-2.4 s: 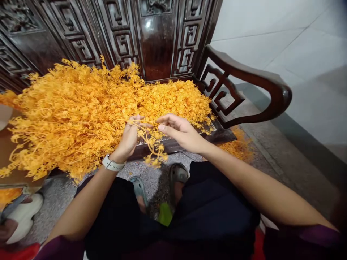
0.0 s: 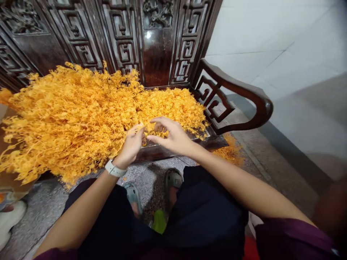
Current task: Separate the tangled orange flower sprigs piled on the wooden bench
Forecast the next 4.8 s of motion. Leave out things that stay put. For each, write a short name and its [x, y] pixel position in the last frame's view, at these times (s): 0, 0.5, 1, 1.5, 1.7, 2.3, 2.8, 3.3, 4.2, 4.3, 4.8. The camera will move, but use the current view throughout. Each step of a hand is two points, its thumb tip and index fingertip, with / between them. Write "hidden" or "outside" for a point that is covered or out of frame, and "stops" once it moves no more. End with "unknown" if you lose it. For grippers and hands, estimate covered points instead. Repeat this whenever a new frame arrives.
orange flower sprig: [146, 131] [158, 142] [145, 156] [146, 146] [144, 141] [114, 149] [134, 150] [147, 139] [153, 140] [153, 140] [142, 147]
small orange floret: hidden hidden hidden [154, 126] [173, 116] [171, 70] hidden hidden hidden hidden hidden
left hand: [144, 126]/[142, 132] [149, 126]/[147, 134] [144, 126]/[145, 135] [140, 127]/[141, 136] [127, 123]/[126, 134] [110, 121]/[109, 129] [123, 118]/[129, 128] [137, 127]/[136, 122] [139, 129]/[135, 135] [139, 128]/[136, 135] [129, 132]/[126, 136]
right hand: [148, 138]/[148, 127] [153, 129]/[159, 133] [142, 157]/[142, 148] [154, 128]/[157, 130] [173, 116]/[175, 118] [177, 112]/[175, 111] [150, 151]/[148, 134] [143, 129]/[149, 134] [148, 126]/[157, 133] [148, 126]/[157, 133] [227, 90]/[223, 101]

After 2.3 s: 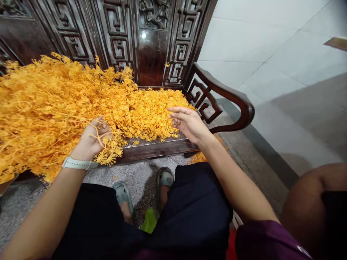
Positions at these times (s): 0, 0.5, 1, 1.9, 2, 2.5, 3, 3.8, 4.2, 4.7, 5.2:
orange flower sprig: [106, 144] [127, 146] [141, 135] [147, 136] [147, 136] [135, 143] [133, 130] [134, 128] [139, 125] [131, 137] [134, 134]
left hand: [103, 116]/[101, 123] [116, 113]/[123, 124] [131, 122]/[130, 117] [133, 124]/[129, 130] [133, 123]/[129, 130] [123, 127]/[119, 131] [125, 116]/[121, 120] [122, 110]/[122, 114] [131, 111]/[129, 115] [122, 116]/[120, 119] [119, 115]/[118, 118]
right hand: [172, 109]/[169, 108] [143, 147]/[142, 130] [137, 124]/[143, 130] [143, 121]/[151, 129] [143, 121]/[151, 129] [220, 88]/[216, 100] [201, 57]/[187, 65] [136, 123]/[143, 130] [145, 109]/[149, 119] [188, 136]/[186, 128] [157, 111]/[154, 113]

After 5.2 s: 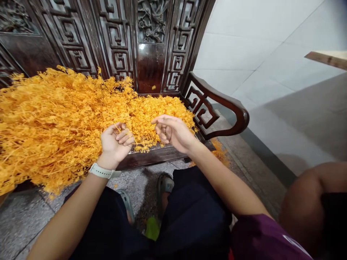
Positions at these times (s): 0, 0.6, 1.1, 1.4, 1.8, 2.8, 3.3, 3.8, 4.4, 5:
orange flower sprig: [136, 143] [138, 144] [123, 130] [104, 125] [95, 123] [160, 133] [316, 130] hidden hidden hidden
left hand: [121, 125]/[121, 129] [117, 125]/[117, 129] [118, 126]/[117, 126] [97, 118]/[96, 119] [89, 116]/[90, 120] [135, 131]/[139, 128] [169, 201]/[175, 182] [121, 171]/[122, 161] [106, 154]/[105, 144] [104, 154]/[99, 142]
right hand: [158, 122]/[154, 124] [143, 136]/[146, 139] [135, 150]/[139, 158] [133, 177]/[138, 184] [161, 188]/[159, 190] [181, 126]/[180, 134] [259, 159]/[246, 156] [195, 212]/[194, 210] [158, 160]/[157, 161] [123, 140]/[121, 137]

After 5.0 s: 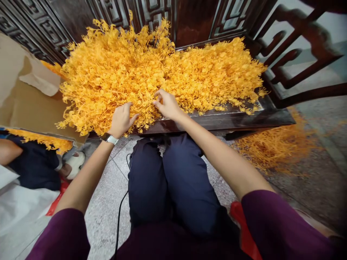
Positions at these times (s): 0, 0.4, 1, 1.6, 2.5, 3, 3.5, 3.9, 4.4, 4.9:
orange flower sprig: hidden [155, 94] [162, 73] [163, 80] [156, 72] [157, 106] [182, 130] [196, 142] [186, 157] [190, 167]
left hand: [138, 115]/[133, 104] [132, 112]/[129, 101] [131, 111]/[129, 106] [159, 103]/[157, 87] [149, 105]/[149, 101] [144, 107]/[143, 103] [142, 106]/[139, 101] [180, 137]/[185, 123] [170, 131]/[164, 132] [128, 104]/[120, 109]
right hand: [155, 102]/[153, 99] [159, 90]/[160, 90] [163, 46]/[168, 53] [163, 59]/[173, 78] [154, 67]/[170, 68] [168, 108]/[181, 122] [216, 116]/[237, 143] [224, 143]/[243, 171] [221, 191]/[248, 214] [232, 205]/[262, 224]

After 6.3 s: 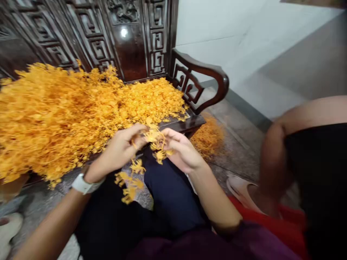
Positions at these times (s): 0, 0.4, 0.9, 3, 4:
orange flower sprig: [142, 159] [123, 138] [133, 139] [104, 143] [112, 133]
left hand: [149, 139]/[151, 133] [137, 109]/[137, 113] [139, 117]/[140, 116] [110, 125]/[110, 120] [120, 113]/[117, 112]
right hand: [161, 144]/[159, 137] [211, 61]/[209, 46] [144, 125]/[144, 122] [118, 162]/[120, 161] [114, 117]/[123, 121]

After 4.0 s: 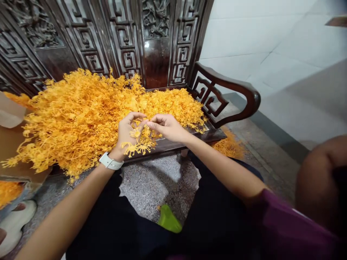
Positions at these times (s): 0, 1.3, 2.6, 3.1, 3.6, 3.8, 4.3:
orange flower sprig: [139, 139] [150, 147] [147, 149] [161, 134] [159, 141] [161, 148] [158, 153]
left hand: [149, 120]/[145, 118] [158, 122]/[150, 131] [160, 127]/[159, 128] [155, 130]/[157, 131] [160, 136]/[153, 140] [163, 144]/[156, 148] [159, 153]/[152, 156]
right hand: [146, 123]/[151, 127] [172, 115]/[178, 115] [180, 99]/[181, 100] [163, 113]/[167, 117] [169, 107]/[177, 108] [179, 93]/[187, 97] [186, 92]/[186, 100]

